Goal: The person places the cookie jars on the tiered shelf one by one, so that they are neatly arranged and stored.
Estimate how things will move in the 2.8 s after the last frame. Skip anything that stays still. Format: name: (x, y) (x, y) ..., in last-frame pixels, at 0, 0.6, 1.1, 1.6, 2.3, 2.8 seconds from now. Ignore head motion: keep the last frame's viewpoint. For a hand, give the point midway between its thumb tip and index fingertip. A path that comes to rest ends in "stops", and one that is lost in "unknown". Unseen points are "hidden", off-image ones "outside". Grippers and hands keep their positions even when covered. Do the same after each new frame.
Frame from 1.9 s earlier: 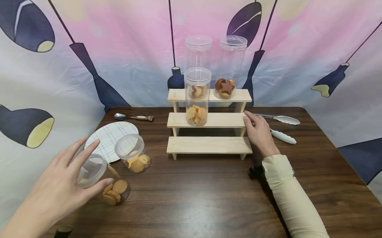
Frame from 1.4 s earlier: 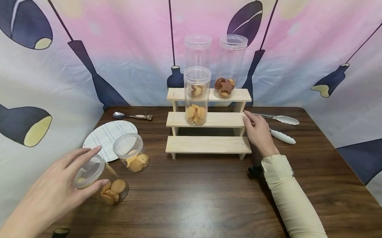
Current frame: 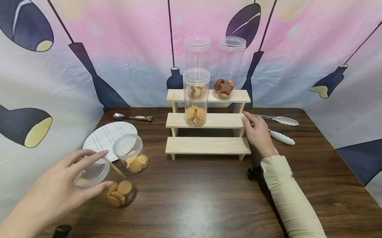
tall clear jar of round brown cookies: (107, 182) (142, 163) (181, 146) (219, 127) (233, 109) (231, 101)
left hand: (103, 169) (142, 150) (184, 133) (226, 115) (243, 96) (242, 85)

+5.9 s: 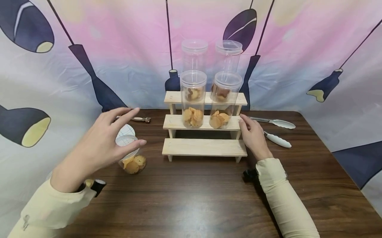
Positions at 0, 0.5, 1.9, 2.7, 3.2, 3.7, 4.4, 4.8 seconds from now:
short clear jar of golden cookies: (130, 155) (130, 155) (131, 154) (133, 154) (134, 153) (141, 151) (162, 141) (176, 138)
left hand: (135, 127) (127, 142) (131, 146) (131, 147) (131, 146) (138, 143) (156, 136) (171, 134)

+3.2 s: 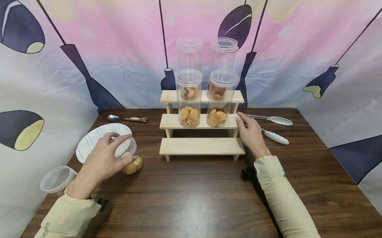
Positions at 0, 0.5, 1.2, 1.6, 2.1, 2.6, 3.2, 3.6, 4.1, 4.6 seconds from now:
short clear jar of golden cookies: (127, 155) (133, 152) (152, 142) (166, 139) (181, 137) (187, 136) stops
left hand: (127, 147) (134, 144) (152, 136) (168, 133) (186, 134) (192, 134) stops

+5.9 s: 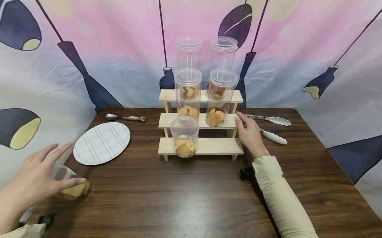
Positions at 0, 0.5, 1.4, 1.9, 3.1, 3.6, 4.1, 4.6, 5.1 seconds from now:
short clear jar with square yellow biscuit: (67, 183) (67, 183) (68, 182) (72, 181) (134, 166) (160, 166) (191, 161) (214, 147) (223, 137)
left hand: (73, 161) (64, 169) (66, 172) (69, 172) (135, 159) (162, 161) (194, 158) (220, 146) (225, 139)

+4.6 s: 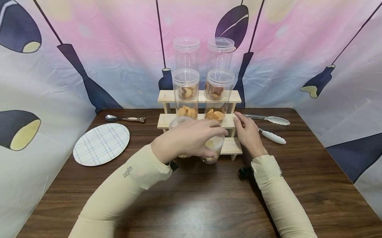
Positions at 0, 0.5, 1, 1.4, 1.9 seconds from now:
short clear jar with square yellow biscuit: (211, 147) (220, 136) (218, 136) stops
left hand: (218, 146) (223, 138) (223, 135) (223, 133) (223, 132)

